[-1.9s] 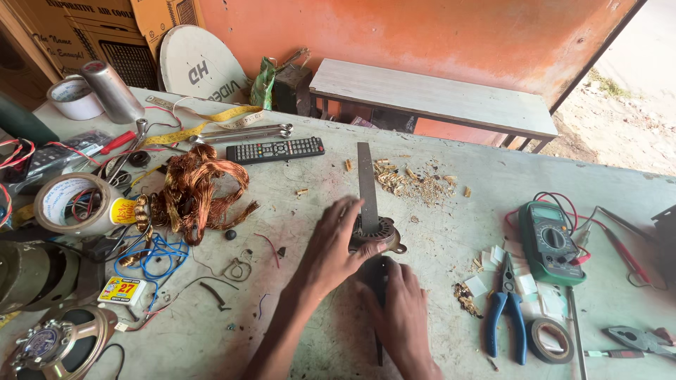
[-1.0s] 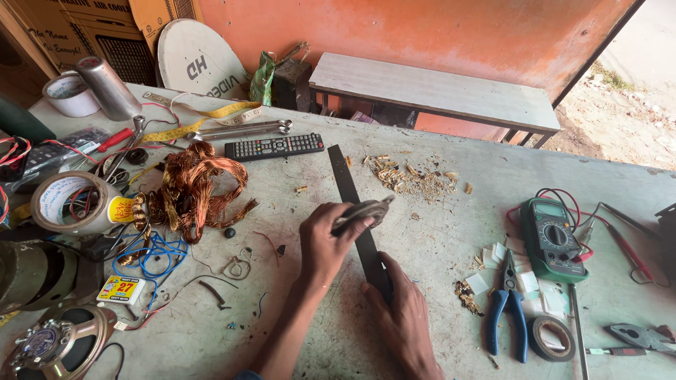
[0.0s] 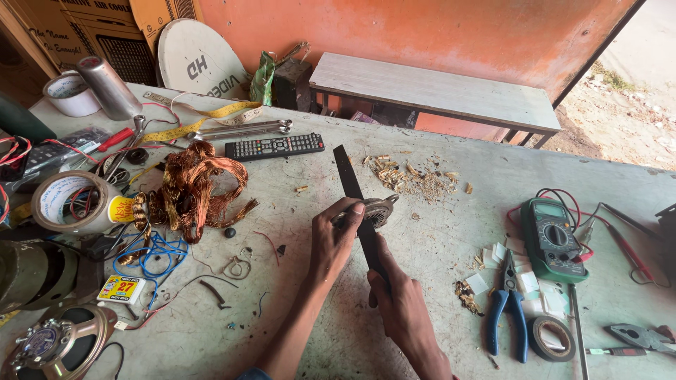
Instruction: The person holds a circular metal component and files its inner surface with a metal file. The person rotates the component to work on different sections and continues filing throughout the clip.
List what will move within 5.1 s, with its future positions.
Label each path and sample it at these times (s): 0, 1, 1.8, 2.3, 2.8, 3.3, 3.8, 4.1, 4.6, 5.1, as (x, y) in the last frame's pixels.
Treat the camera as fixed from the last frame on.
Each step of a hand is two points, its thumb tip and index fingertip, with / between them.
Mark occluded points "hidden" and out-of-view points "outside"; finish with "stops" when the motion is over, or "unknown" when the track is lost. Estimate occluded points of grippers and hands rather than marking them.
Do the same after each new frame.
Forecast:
flat metal file: (369, 240) (374, 234) (369, 238) (374, 252) (375, 254) (368, 232) (366, 228) (370, 228) (367, 225) (377, 244)
left hand: (361, 204)/(366, 210) (369, 201)/(372, 204) (370, 205)/(366, 214) (357, 197)/(357, 216) (357, 198)/(353, 224) stops
right hand: (373, 275)/(380, 233) (376, 273)/(387, 232) (374, 267)/(380, 229) (383, 299)/(392, 265) (377, 284)/(385, 241) (373, 261)/(381, 228) (372, 259)/(371, 237) (374, 254)/(372, 235) (371, 246)/(368, 234) (381, 273)/(387, 236)

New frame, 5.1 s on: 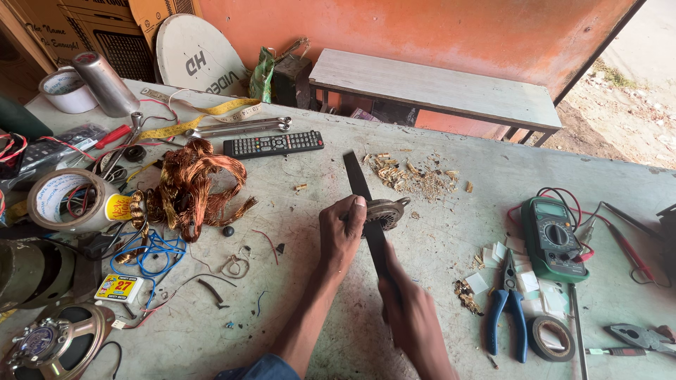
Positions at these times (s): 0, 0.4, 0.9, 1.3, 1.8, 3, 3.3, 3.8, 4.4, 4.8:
flat metal file: (377, 245) (377, 245) (378, 247) (377, 244) (372, 227) (369, 226) (377, 239) (371, 225) (375, 241) (375, 240)
right hand: (381, 274)/(387, 236) (380, 274)/(388, 239) (381, 278)/(389, 239) (381, 275)/(387, 236) (377, 258)/(382, 229) (377, 256)/(381, 229) (382, 272)/(390, 232) (372, 248)/(373, 232) (376, 268)/(385, 229) (376, 265)/(384, 227)

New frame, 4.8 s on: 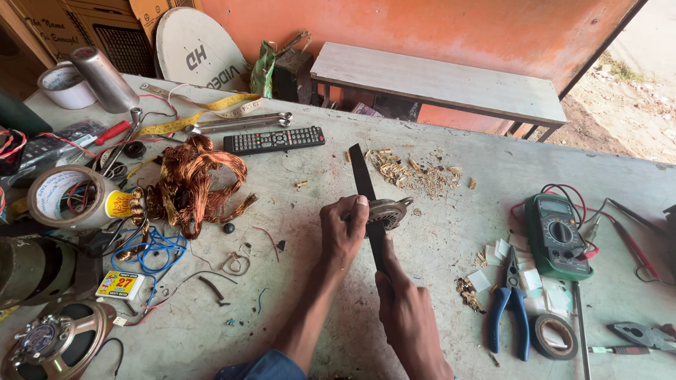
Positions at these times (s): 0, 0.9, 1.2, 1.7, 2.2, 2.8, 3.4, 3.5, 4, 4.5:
flat metal file: (377, 239) (372, 227) (374, 234) (370, 222) (371, 228) (372, 227) (371, 233) (374, 233) (369, 224) (374, 234)
right hand: (379, 263)/(386, 225) (375, 255)/(382, 227) (376, 253)/(384, 220) (371, 251)/(370, 242) (374, 250)/(379, 219) (375, 254)/(383, 222) (376, 257)/(379, 229) (377, 259)/(385, 224) (372, 246)/(370, 237) (379, 268)/(386, 233)

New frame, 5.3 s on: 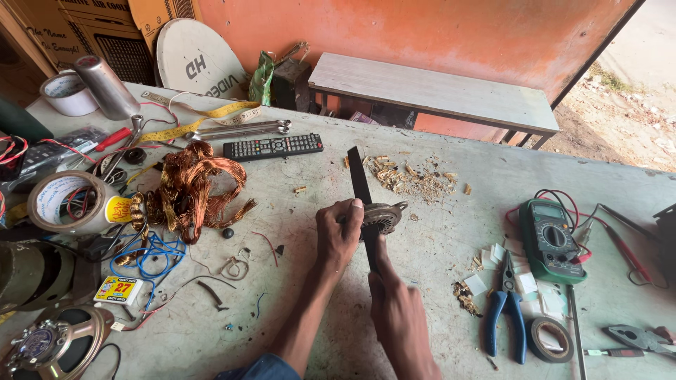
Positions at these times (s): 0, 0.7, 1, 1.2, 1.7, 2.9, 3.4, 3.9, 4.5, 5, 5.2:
circular metal component: (379, 217) (380, 217) (380, 216) (378, 218) (346, 203) (328, 202) (313, 196) (311, 193) (311, 194) (312, 187) (339, 189)
flat metal file: (371, 241) (368, 229) (366, 228) (369, 235) (332, 216) (316, 217) (301, 209) (303, 215) stops
left hand: (357, 200)/(356, 222) (359, 202)/(358, 219) (358, 200)/(358, 221) (358, 201)/(357, 221) (325, 182)/(321, 204) (310, 176)/(305, 201) (297, 170)/(288, 197) (297, 168)/(287, 198) (296, 166)/(282, 198) (296, 162)/(283, 193) (321, 166)/(318, 193)
right hand: (373, 265)/(383, 226) (369, 248)/(374, 219) (370, 259)/(372, 235) (371, 255)/(379, 222) (335, 248)/(336, 221) (319, 245)/(329, 208) (298, 240)/(311, 202) (325, 234)/(331, 218) outside outside outside

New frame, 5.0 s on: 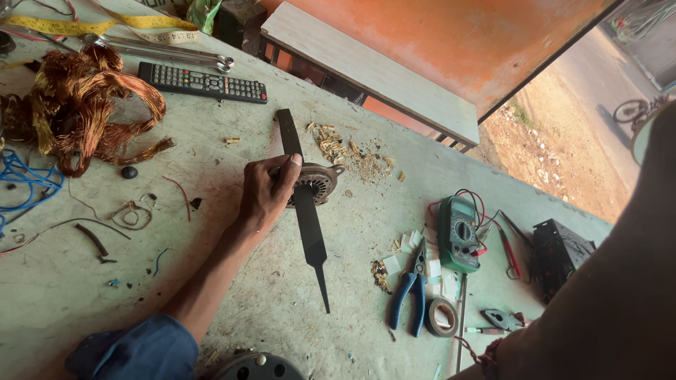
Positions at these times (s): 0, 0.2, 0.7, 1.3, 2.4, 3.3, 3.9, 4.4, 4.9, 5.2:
circular metal component: (313, 183) (340, 185) (387, 192) (370, 210) (372, 211) (371, 211) (373, 214) stops
flat metal file: (305, 207) (305, 207) (305, 207) (305, 207) (305, 207) (366, 237) (363, 236) (369, 246) stops
left hand: (297, 156)/(283, 189) (322, 161)/(318, 189) (367, 170)/(367, 195) (351, 189)/(348, 216) (351, 190)/(350, 219) (353, 191)/(353, 215) (354, 196)/(353, 218) stops
right hand: outside outside outside outside/(666, 222) (376, 258)/(384, 236) (370, 263)/(377, 231) (370, 262)/(375, 226) (370, 275)/(377, 238) (375, 279)/(379, 237) (375, 277)/(379, 236)

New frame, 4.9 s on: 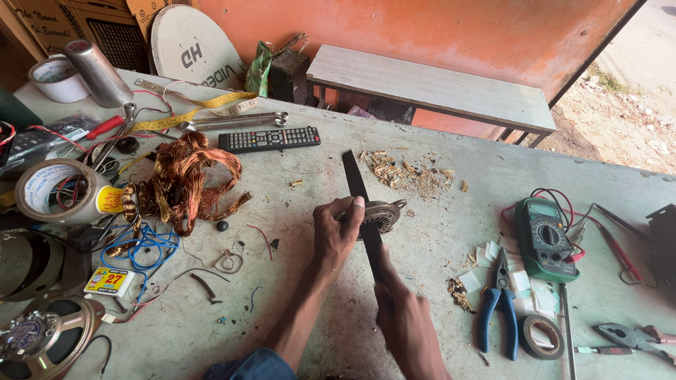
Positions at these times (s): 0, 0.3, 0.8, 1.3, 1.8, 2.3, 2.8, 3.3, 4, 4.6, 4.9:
flat metal file: (373, 244) (373, 246) (370, 240) (366, 231) (368, 242) (376, 253) (379, 256) (371, 233) (379, 254) (372, 230) (373, 235)
right hand: (378, 278)/(381, 236) (378, 276)/(381, 235) (374, 269)/(378, 233) (369, 258)/(373, 228) (372, 278)/(381, 242) (380, 291)/(387, 251) (382, 299)/(388, 253) (377, 278)/(384, 237) (378, 291)/(392, 247) (373, 262)/(376, 239) (376, 271)/(381, 239)

